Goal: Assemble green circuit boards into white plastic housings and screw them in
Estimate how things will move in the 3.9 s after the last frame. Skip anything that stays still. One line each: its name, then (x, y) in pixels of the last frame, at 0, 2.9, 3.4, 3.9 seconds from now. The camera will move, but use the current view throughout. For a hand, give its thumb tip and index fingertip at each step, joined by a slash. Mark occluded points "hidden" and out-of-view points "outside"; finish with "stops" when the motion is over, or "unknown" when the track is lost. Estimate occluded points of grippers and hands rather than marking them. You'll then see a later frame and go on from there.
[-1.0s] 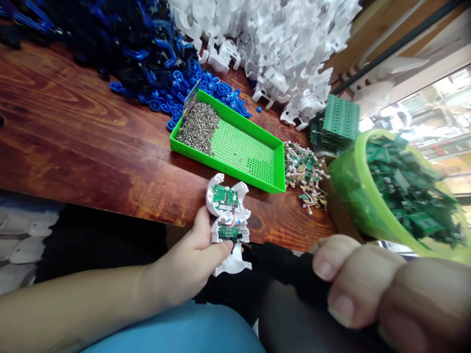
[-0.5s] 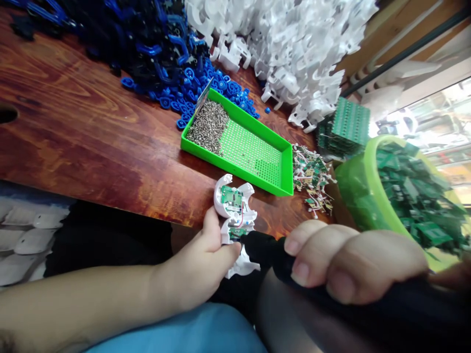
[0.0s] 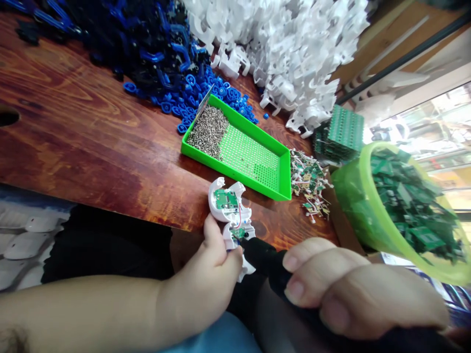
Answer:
white plastic housing with green circuit boards: (233, 226) (239, 235) (240, 237) (240, 231)
left hand: (242, 243)/(226, 215) (243, 251)/(230, 210) (243, 255)/(232, 211) (248, 245)/(238, 209)

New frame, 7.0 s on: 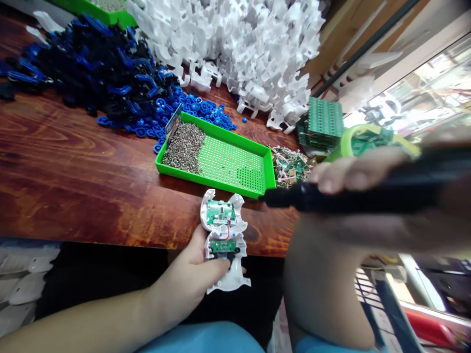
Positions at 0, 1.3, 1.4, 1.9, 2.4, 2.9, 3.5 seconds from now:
white plastic housing with green circuit boards: (224, 240) (224, 242) (224, 242) (224, 242) (218, 234) (231, 220) (187, 188)
black electric screwdriver: (375, 188) (351, 87) (351, 86) (357, 95) (375, 124) (456, 216) outside
left hand: (233, 258)/(229, 224) (238, 249)/(230, 231) (238, 249)/(230, 232) (240, 250)/(230, 231) (231, 241)/(237, 220) (246, 227)/(253, 210) (196, 194)/(207, 175)
right hand: (439, 133)/(408, 142) (300, 102)/(305, 111) (299, 101)/(304, 111) (314, 105)/(317, 111) (385, 102)/(361, 112) outside (442, 165)/(430, 168)

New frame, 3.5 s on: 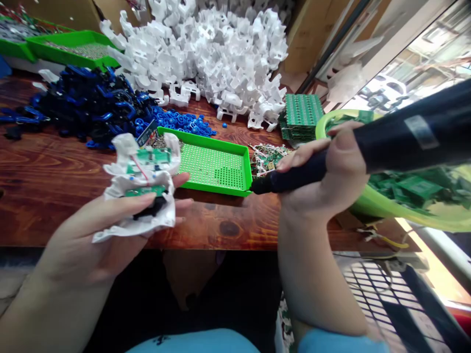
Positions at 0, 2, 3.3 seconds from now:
white plastic housing with green circuit boards: (144, 186) (203, 231) (199, 231)
black electric screwdriver: (368, 149) (261, 201) (273, 151)
left hand: (152, 190)/(166, 174) (215, 244)/(215, 220) (211, 244)/(213, 224)

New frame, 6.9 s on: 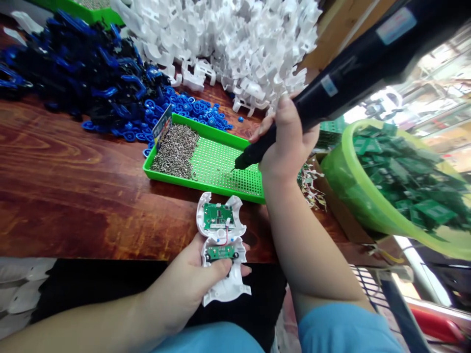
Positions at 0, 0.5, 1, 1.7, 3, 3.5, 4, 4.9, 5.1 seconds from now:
white plastic housing with green circuit boards: (223, 246) (222, 247) (225, 250) (226, 250) (223, 258) (221, 256) (222, 257) (223, 257) (232, 275)
black electric screwdriver: (346, 81) (374, 172) (385, 176) (394, 182) (438, 217) (425, 221) (421, 220) hidden hidden
left hand: (240, 255)/(235, 236) (238, 258)/(234, 236) (241, 262)/(236, 238) (238, 263)/(236, 246) (226, 284)/(244, 268) (223, 278)/(242, 266) (222, 279)/(244, 269) (235, 265)/(219, 220) (238, 286)/(225, 229)

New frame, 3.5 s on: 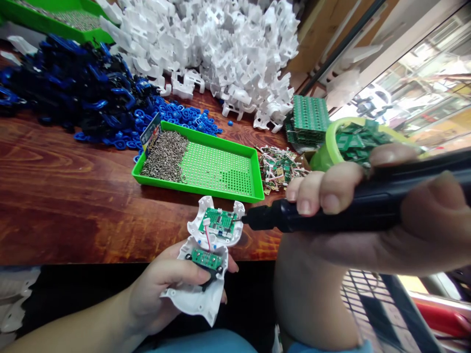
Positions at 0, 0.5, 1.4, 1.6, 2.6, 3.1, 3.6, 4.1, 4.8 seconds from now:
white plastic housing with green circuit boards: (209, 254) (209, 254) (211, 256) (219, 272) (222, 273) (222, 269) (221, 265) (219, 276) (219, 274)
left hand: (210, 275)/(230, 263) (208, 276)/(230, 265) (222, 262)/(209, 221) (225, 281)/(213, 228) (230, 301)/(230, 276) (234, 305)/(235, 302) (229, 298)/(235, 285) (221, 288)/(192, 223) (223, 289)/(218, 241)

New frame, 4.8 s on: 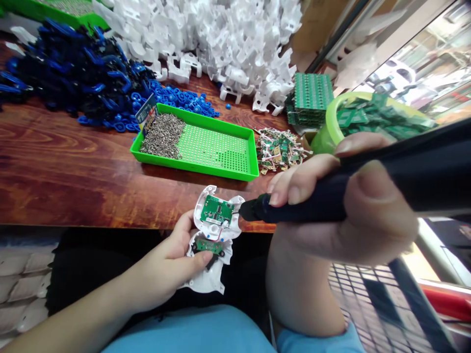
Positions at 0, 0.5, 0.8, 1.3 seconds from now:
white plastic housing with green circuit boards: (212, 238) (212, 244) (213, 244) (206, 250)
black electric screwdriver: (361, 188) hidden hidden (411, 202)
left hand: (215, 247)/(213, 212) (215, 254)/(216, 213) (214, 255)/(214, 215) (208, 265)/(211, 224)

